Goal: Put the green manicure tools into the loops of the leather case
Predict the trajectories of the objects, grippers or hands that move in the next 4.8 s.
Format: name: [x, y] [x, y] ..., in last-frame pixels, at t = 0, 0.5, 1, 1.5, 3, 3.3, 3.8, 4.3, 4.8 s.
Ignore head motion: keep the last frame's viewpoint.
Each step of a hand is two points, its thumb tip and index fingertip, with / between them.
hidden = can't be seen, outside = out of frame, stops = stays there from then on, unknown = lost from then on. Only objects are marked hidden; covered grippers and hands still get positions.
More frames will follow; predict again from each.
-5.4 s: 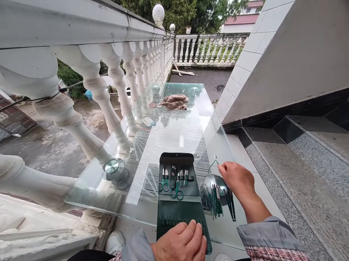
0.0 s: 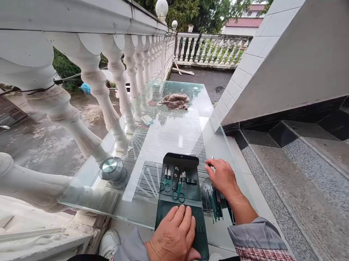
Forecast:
small slanted nail clipper: [184, 180] [184, 180] [182, 174] [202, 168] stops
green pointed scissors: [178, 192] [178, 192] [178, 192] [178, 192] [176, 197] [182, 200] [201, 175] [202, 169] [200, 171]
left hand: [202, 258]/[195, 220] outside/[195, 221] outside/[194, 220] [201, 255]/[193, 221] [194, 244]/[195, 225] [192, 242]/[194, 223] [192, 242]/[194, 222] [193, 243]/[195, 223] [194, 246]/[194, 223]
right hand: [206, 166]/[205, 164] [203, 167]/[201, 165] [182, 173]/[181, 170] [204, 162]/[204, 163] [185, 207]/[181, 210] [194, 212]/[196, 216] [207, 178]/[204, 182] [206, 173]/[204, 174] [181, 183]/[178, 179]

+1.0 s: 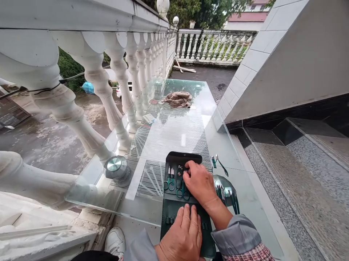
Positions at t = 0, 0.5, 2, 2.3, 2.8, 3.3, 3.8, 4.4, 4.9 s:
small slanted nail clipper: [187, 172] [207, 166] stops
green pointed scissors: [182, 191] [182, 191] [182, 194] [188, 198] [206, 173] [208, 167] [205, 170] stops
left hand: [209, 260]/[200, 217] [208, 252]/[199, 218] [201, 241]/[202, 222] [199, 239]/[201, 220] [199, 239]/[200, 220] [200, 240]/[201, 220] [201, 243]/[201, 221] stops
right hand: [187, 171]/[185, 168] [209, 160]/[209, 161] [191, 204]/[187, 207] [201, 210]/[203, 213] [212, 176]/[209, 180] [212, 171]/[209, 172] [187, 181]/[183, 177] [183, 173]/[175, 176] [182, 177]/[171, 175]

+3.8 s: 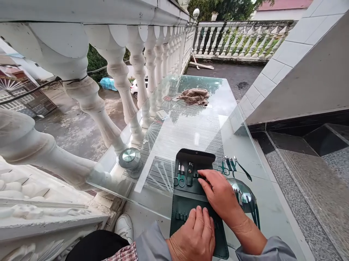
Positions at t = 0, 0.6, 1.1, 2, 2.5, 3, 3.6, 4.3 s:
large green nail clipper: [190, 170] [189, 171] [189, 171] [223, 165] [219, 163] stops
left hand: [213, 242]/[214, 220] [212, 244]/[214, 221] [212, 243]/[214, 220] [211, 242]/[213, 221] [211, 242]/[214, 221] [211, 242]/[213, 221] [212, 247]/[216, 227] [213, 247]/[217, 228]
right hand: [201, 178]/[197, 174] [198, 170]/[189, 172] [196, 173]/[184, 171] [233, 165]/[222, 156] [232, 161]/[224, 155] [214, 167]/[209, 164] [182, 184]/[182, 188] [183, 189]/[185, 196]

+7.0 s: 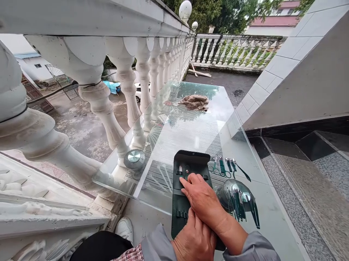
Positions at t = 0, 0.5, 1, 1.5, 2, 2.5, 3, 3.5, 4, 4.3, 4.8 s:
green and silver nail file: [181, 171] [181, 171] [181, 170] [180, 169] [180, 168] [181, 164] [183, 162] [212, 145] [214, 160] stops
left hand: [214, 238]/[217, 219] [214, 238]/[216, 220] [214, 239]/[215, 219] [215, 237]/[213, 216] [215, 236]/[210, 213] [215, 234]/[213, 217] [216, 233]/[215, 215] [217, 230]/[215, 214] [215, 225]/[214, 212] [213, 224]/[212, 211] [213, 230]/[213, 213]
right hand: [184, 188]/[181, 184] [185, 188]/[181, 181] [185, 187]/[182, 182] [184, 167]/[183, 169] [181, 162]/[185, 165] [185, 162]/[181, 161] [186, 164]/[184, 163] [217, 144]/[216, 146] [216, 155]/[214, 158] [219, 154]/[214, 153] [223, 174]/[207, 165]

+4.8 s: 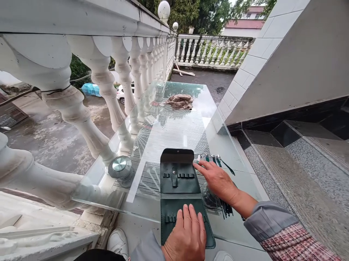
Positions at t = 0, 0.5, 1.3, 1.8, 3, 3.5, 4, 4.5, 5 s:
dark green tweezers: hidden hidden [224, 203] [224, 203] [222, 201] [208, 226] [211, 250] outside [221, 239]
left hand: [202, 233]/[201, 215] [196, 232]/[200, 214] outside outside unknown
right hand: [209, 172]/[194, 165] [231, 173]/[223, 160] [239, 214]/[237, 219] [221, 209]/[234, 222] [226, 211]/[237, 226] [216, 241]/[227, 257] [218, 242]/[216, 239] [215, 244]/[220, 253] [225, 219]/[224, 228]

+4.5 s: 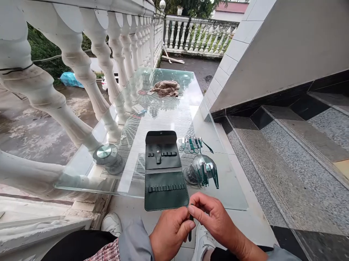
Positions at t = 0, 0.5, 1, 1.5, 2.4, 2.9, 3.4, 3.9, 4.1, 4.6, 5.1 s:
dark green tweezers: [190, 226] [194, 203] [193, 204] [198, 197] [189, 204] [187, 192] [157, 174] [147, 181] [146, 184] [145, 185] [146, 187]
left hand: [193, 223]/[189, 233] [192, 220]/[193, 235] [191, 217]/[191, 236] [194, 228]/[201, 236] [190, 218]/[187, 243] [194, 231]/[194, 231] [182, 229]/[184, 210] stops
right hand: [189, 207]/[193, 214] [199, 188]/[198, 195] [196, 192]/[193, 189] [203, 181]/[203, 180] [193, 194]/[188, 188] [187, 178]/[187, 174] [158, 163]/[159, 163] [145, 169]/[146, 169] [145, 173]/[144, 176] [145, 175]/[146, 175] [147, 178]/[148, 177]

